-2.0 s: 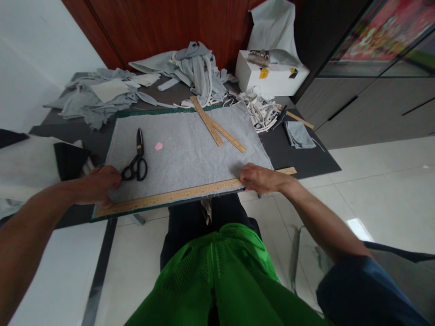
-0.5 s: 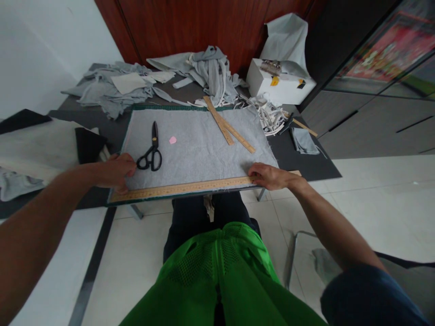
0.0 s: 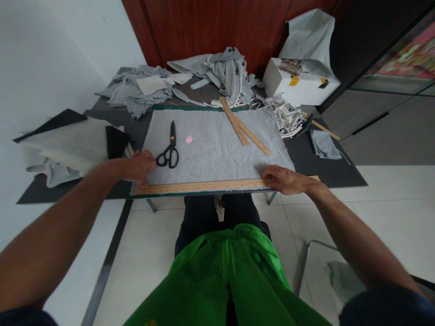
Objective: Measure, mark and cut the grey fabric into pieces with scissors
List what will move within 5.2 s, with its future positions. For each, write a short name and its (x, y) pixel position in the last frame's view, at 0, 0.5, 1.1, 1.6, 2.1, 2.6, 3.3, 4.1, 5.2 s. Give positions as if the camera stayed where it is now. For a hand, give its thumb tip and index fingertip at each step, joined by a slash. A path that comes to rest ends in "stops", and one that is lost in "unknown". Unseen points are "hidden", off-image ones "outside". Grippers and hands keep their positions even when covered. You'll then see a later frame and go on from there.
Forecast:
pink tailor's chalk: (189, 139) (189, 139) (189, 139) (192, 144) (184, 180) (186, 187) (182, 195) (181, 196) (195, 195)
long wooden ruler: (222, 186) (229, 187) (231, 190) (233, 190) (234, 187) (235, 187) (237, 184) stops
left hand: (146, 187)/(148, 174) (142, 189)/(150, 178) (140, 191)/(150, 179) (141, 190)/(152, 180) (143, 191)/(153, 182) (145, 195)/(151, 192) (170, 197)/(169, 195) (171, 194)/(170, 195) (186, 194)/(182, 195)
right hand: (270, 185)/(266, 183) (267, 187)/(266, 186) (202, 147)/(200, 148) (191, 145)/(191, 144) (179, 181)/(187, 180) (180, 189)/(189, 188) (178, 197)/(184, 197) (180, 199)/(179, 200) (197, 198)/(194, 200)

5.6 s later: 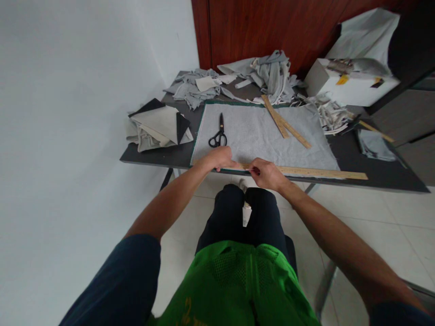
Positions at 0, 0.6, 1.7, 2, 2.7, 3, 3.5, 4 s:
pink tailor's chalk: (249, 169) (251, 170) (262, 170) (272, 171) (272, 171) (282, 171) (280, 156) (270, 158)
left hand: (237, 168)/(228, 168) (244, 167)/(233, 169) (250, 168)/(247, 169) (257, 168)/(247, 169) (256, 166)/(253, 168) (256, 167)/(252, 170) (262, 166)/(253, 166) (262, 165)/(257, 170)
right hand: (250, 171)/(248, 173) (256, 171)/(253, 173) (265, 172)/(263, 173) (274, 172)/(271, 174) (277, 172)/(274, 174) (284, 173)/(281, 174) (277, 157)/(279, 159) (270, 160)/(267, 161)

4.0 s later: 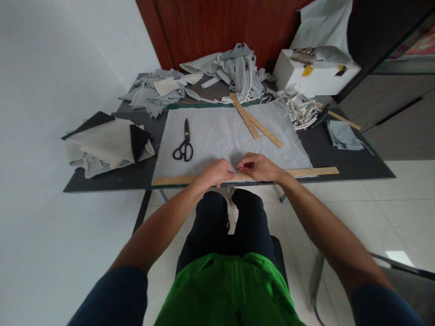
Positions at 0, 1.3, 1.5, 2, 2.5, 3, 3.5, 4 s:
pink tailor's chalk: (241, 168) (249, 163) (256, 167) (253, 176) (255, 176) (249, 178) (260, 179) (273, 178)
left hand: (234, 176)/(229, 181) (233, 176)/(229, 181) (233, 175)/(233, 176) (244, 175)/(239, 179) (244, 174)/(241, 176) (244, 175)/(243, 175) (250, 173)/(243, 177) (251, 175)/(250, 175)
right hand: (240, 170)/(238, 171) (246, 165)/(246, 164) (255, 167)/(257, 167) (251, 178)/(253, 178) (253, 177)/(255, 179) (249, 179)/(248, 181) (262, 179)/(260, 181) (270, 177)/(270, 180)

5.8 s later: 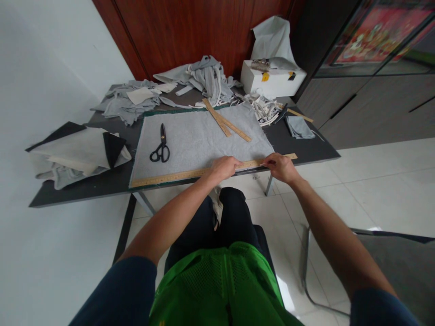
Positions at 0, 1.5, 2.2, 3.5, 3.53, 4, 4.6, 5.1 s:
pink tailor's chalk: (264, 164) (280, 162) (257, 166) (237, 160) (237, 160) (227, 156) (216, 162) (215, 162)
left hand: (236, 168)/(242, 166) (234, 167)/(241, 166) (234, 167)/(240, 166) (217, 168)/(221, 165) (217, 168)/(220, 165) (215, 157)/(215, 160) (207, 153)/(208, 156) (209, 157)/(209, 157)
right hand: (264, 164)/(263, 166) (279, 161)/(278, 163) (260, 164)/(258, 167) (234, 159)/(239, 160) (234, 159)/(239, 160) (223, 157)/(227, 157) (214, 165)/(214, 165) (214, 163)/(214, 163)

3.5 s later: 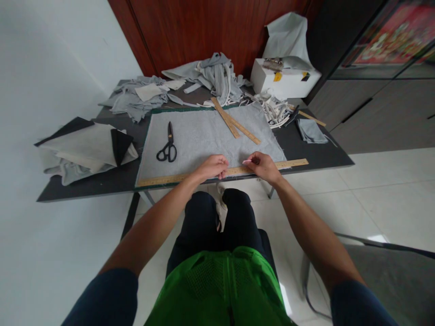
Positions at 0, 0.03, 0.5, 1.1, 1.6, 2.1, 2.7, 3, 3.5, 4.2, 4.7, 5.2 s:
pink tailor's chalk: (246, 162) (246, 162) (236, 158) (224, 163) (223, 163) stops
left hand: (225, 170)/(229, 167) (225, 170)/(228, 167) (223, 158)/(223, 162) (215, 154)/(217, 157) (217, 158)/(218, 159) (215, 170)/(216, 172) (216, 170)/(220, 171) (216, 170)/(220, 171) (216, 170)/(220, 171) (215, 170)/(217, 173) stops
right hand: (243, 161)/(248, 163) (243, 161)/(248, 163) (233, 159)/(236, 159) (222, 167)/(222, 167) stops

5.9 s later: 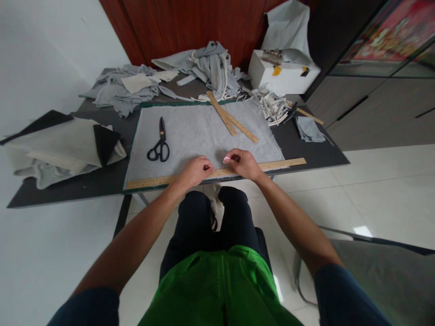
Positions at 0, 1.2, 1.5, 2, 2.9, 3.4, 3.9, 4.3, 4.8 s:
pink tailor's chalk: (226, 159) (245, 157) (229, 160) (216, 163) (215, 164) (218, 161) (218, 163) stops
left hand: (211, 170)/(213, 172) (211, 170)/(211, 172) (211, 170)/(212, 172) (211, 170)/(211, 173) (205, 172)/(206, 172) (207, 171)/(207, 170) (207, 172)/(206, 172) (207, 173)/(201, 175) (206, 172)/(201, 174)
right hand: (224, 160)/(226, 161) (243, 158)/(245, 160) (226, 160)/(228, 162) (215, 164)/(216, 166) (214, 165)/(215, 166) (216, 161)/(217, 163) (216, 163)/(217, 164) stops

